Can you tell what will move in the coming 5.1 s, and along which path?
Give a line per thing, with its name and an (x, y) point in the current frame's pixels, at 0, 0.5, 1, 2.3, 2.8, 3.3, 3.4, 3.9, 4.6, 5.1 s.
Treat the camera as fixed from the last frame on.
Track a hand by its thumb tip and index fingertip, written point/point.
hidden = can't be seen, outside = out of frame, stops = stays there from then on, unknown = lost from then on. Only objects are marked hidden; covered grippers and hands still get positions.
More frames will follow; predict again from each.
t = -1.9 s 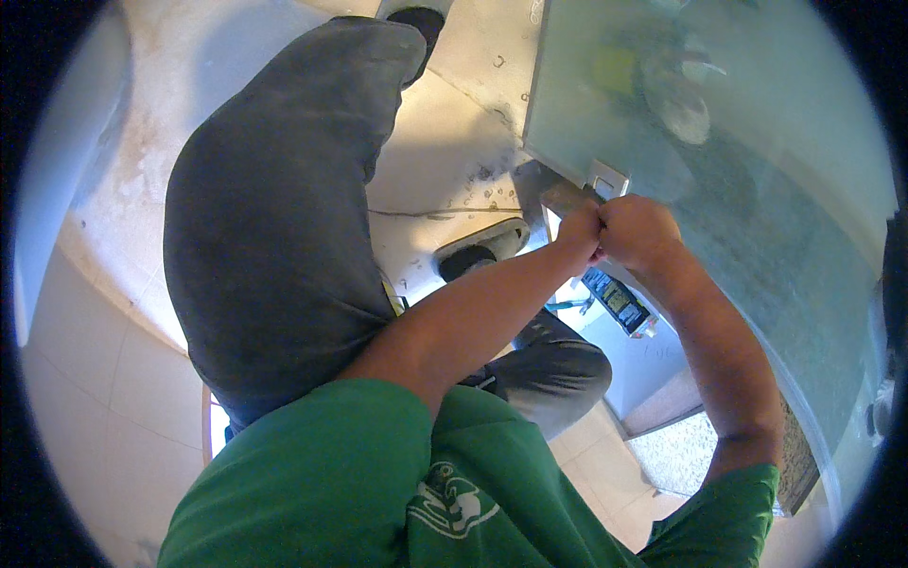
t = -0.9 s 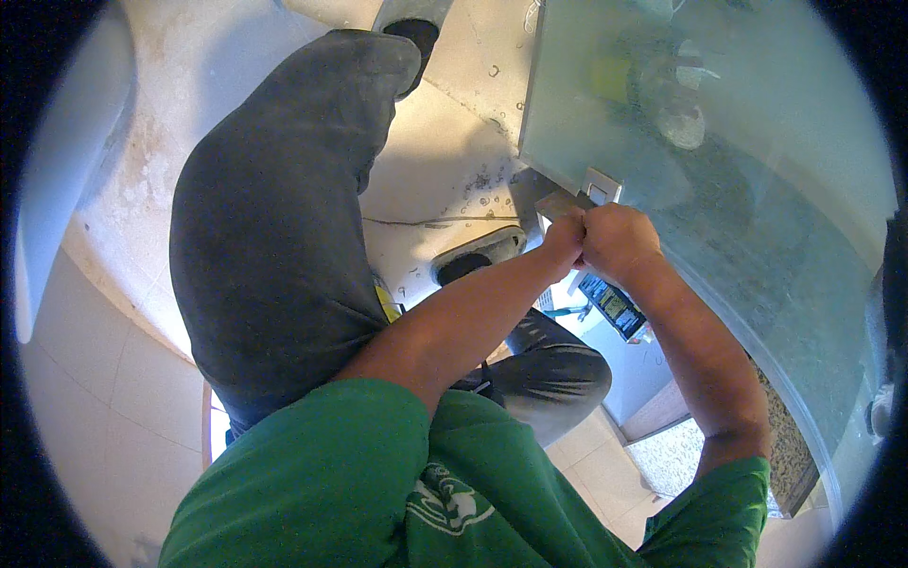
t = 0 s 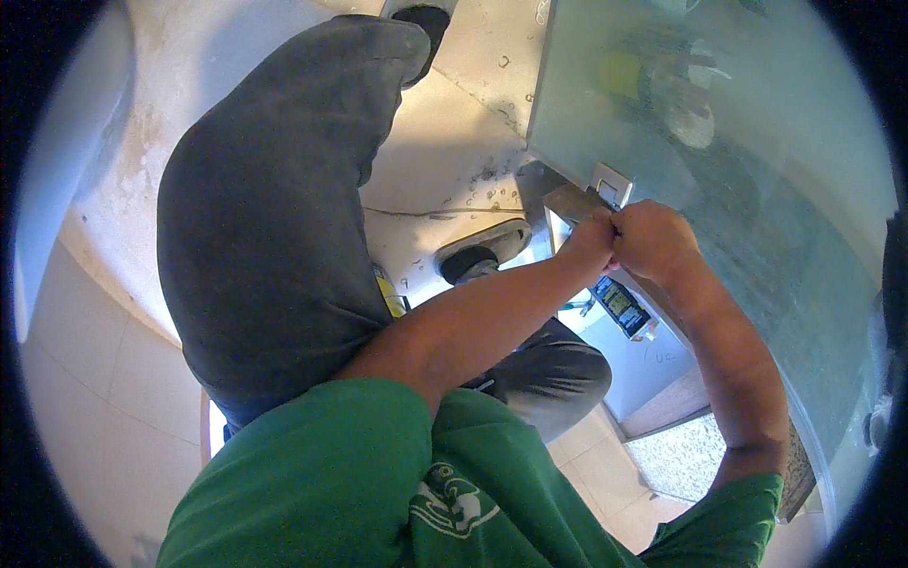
flat metal file with black and orange handle: (613, 227) (604, 221) (594, 225) (585, 217) (520, 225) (557, 321) (568, 338) stops
left hand: (619, 229)/(615, 236) (612, 232)/(603, 237) (601, 230)/(596, 233) (596, 224)/(592, 234) (517, 207)/(517, 215) (496, 201)/(498, 194) (514, 209)/(518, 190) (526, 202)/(523, 190) (543, 213)/(548, 200) (551, 210)/(550, 209)
right hand: (619, 256)/(626, 239) (609, 248)/(616, 234) (595, 254)/(606, 234) (592, 241)/(595, 226) (523, 243)/(531, 232) (570, 363)/(580, 338) (574, 382)/(589, 357) (566, 381)/(582, 366) stops

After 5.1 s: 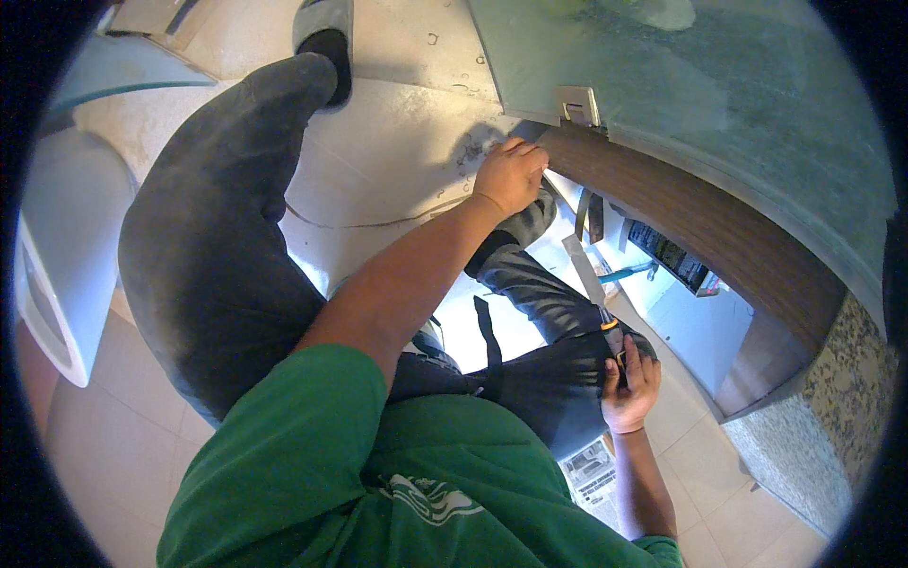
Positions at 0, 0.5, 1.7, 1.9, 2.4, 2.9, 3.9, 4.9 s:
flat metal file with black and orange handle: (603, 312) (602, 310) (602, 312) (602, 309) (602, 310) (557, 269) (626, 196) (611, 169)
left hand: (539, 164)/(538, 165) (536, 175)/(540, 159) (518, 183)/(523, 149) (520, 182)/(523, 150) (525, 184)/(530, 155) (620, 183)/(591, 184) (657, 215)/(653, 195) (642, 177)/(634, 179)
right hand: (613, 360)/(630, 336) (613, 359)/(629, 335) (612, 358)/(629, 335) (613, 357)/(629, 334) (613, 356)/(629, 334) (588, 329)/(595, 292) (767, 195)/(723, 223) (684, 111)/(671, 154)

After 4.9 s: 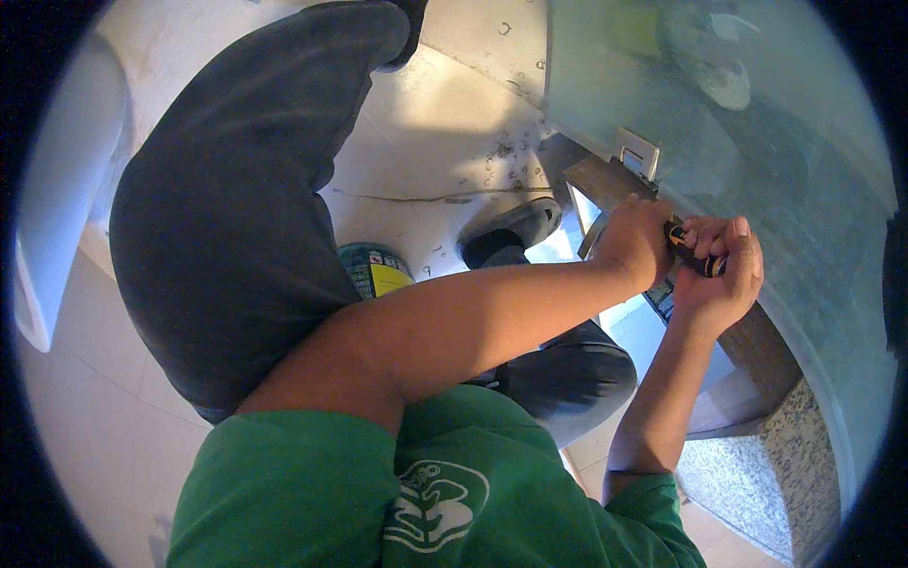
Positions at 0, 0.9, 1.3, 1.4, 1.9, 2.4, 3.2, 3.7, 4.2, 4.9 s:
flat metal file with black and orange handle: (655, 227) (643, 209) (661, 241) (660, 242) (656, 233) (655, 228) (659, 227) (654, 224) (626, 218) (639, 218)
left hand: (669, 234)/(661, 233) (651, 221)/(641, 203) (669, 252)/(647, 215) (668, 257)/(646, 220) (664, 247)/(642, 224) (658, 240)/(640, 225) (657, 242)/(645, 232) (657, 241)/(640, 227) (630, 233)/(620, 219) (642, 232)/(629, 224)
right hand: (742, 223)/(719, 249) (650, 234)/(647, 207) (680, 266)/(677, 250) (682, 272)/(679, 254) (678, 254)/(678, 251) (672, 252)/(674, 246) (676, 243)/(680, 242) (672, 241)/(673, 238) (642, 239)/(644, 234) (656, 234)/(660, 231)

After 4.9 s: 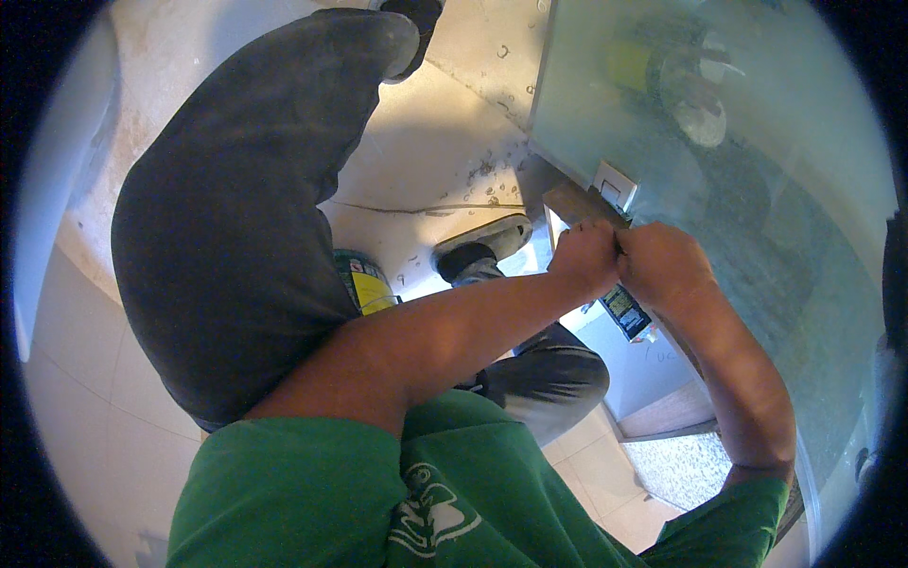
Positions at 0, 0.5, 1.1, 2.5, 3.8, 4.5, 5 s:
flat metal file with black and orange handle: (613, 244) (610, 238) (611, 241) (630, 252) (595, 230) (590, 230) (585, 225)
left hand: (613, 256)/(601, 247) (607, 251)/(596, 240) (609, 257)/(599, 248) (625, 264)/(615, 252) (597, 247)/(585, 236) (589, 242)/(581, 232) (588, 247)/(576, 230)
right hand: (629, 261)/(631, 257) (624, 255)/(625, 255) (626, 257)/(628, 256) (646, 269)/(647, 262) (613, 244)/(614, 247) (607, 240)/(609, 242) (601, 241)/(603, 241)

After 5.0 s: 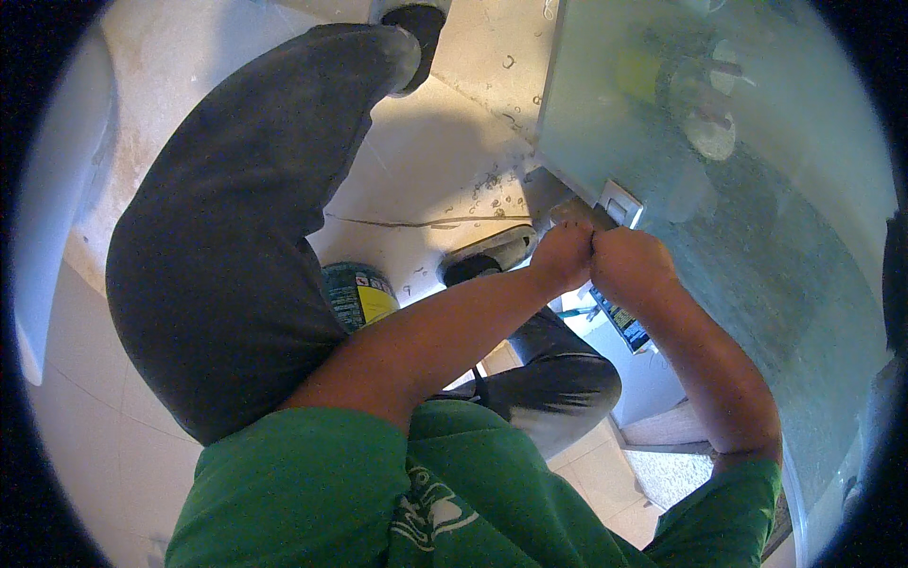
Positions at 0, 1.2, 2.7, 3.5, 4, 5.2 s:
flat metal file with black and orange handle: (590, 243) (585, 239) (558, 356) stops
left hand: (593, 263)/(582, 245) (586, 253)/(582, 240) (514, 191)/(507, 184) (530, 196)/(531, 186) (527, 208)/(535, 196) (542, 207)/(548, 204)
right hand: (606, 262)/(608, 261) (594, 261)/(597, 258) (562, 394)/(578, 377) stops

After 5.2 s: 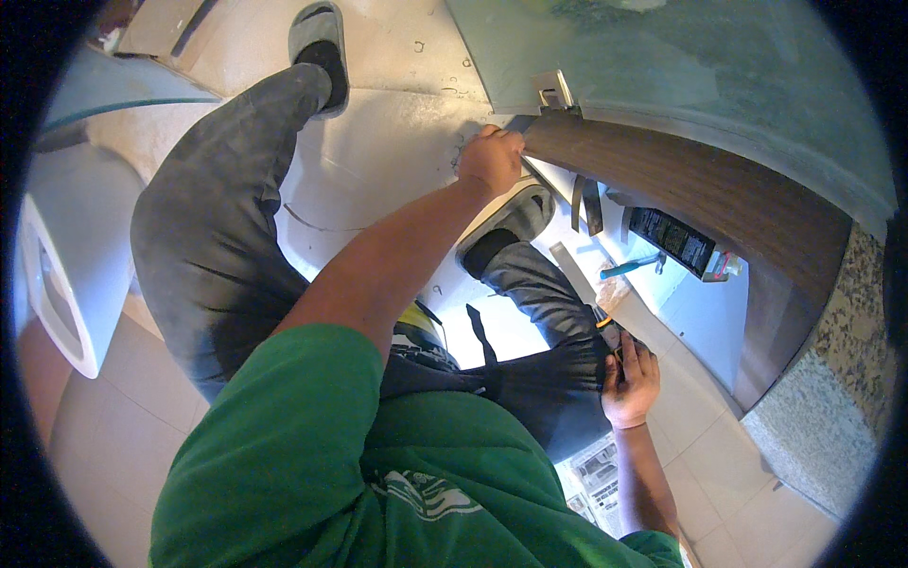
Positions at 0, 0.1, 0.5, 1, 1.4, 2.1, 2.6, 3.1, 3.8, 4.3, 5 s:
flat metal file with black and orange handle: (596, 311) (595, 311) (596, 308) (550, 281) (569, 188) (532, 141) (527, 142) (526, 138) (528, 141) (513, 194) (550, 359)
left hand: (512, 151)/(518, 146) (510, 152)/(516, 145) (515, 160)/(520, 149) (557, 42)/(513, 47) outside outside outside outside outside outside (423, 155)/(473, 191)
right hand: (613, 357)/(627, 331) (612, 357)/(627, 331) (613, 355)/(627, 330) (587, 342)/(587, 302) (664, 281)/(675, 241) (572, 137)/(571, 124) (554, 131)/(561, 127) (544, 130)/(556, 125) (549, 143)/(555, 138) (558, 237)/(557, 209) (521, 433)/(524, 406)

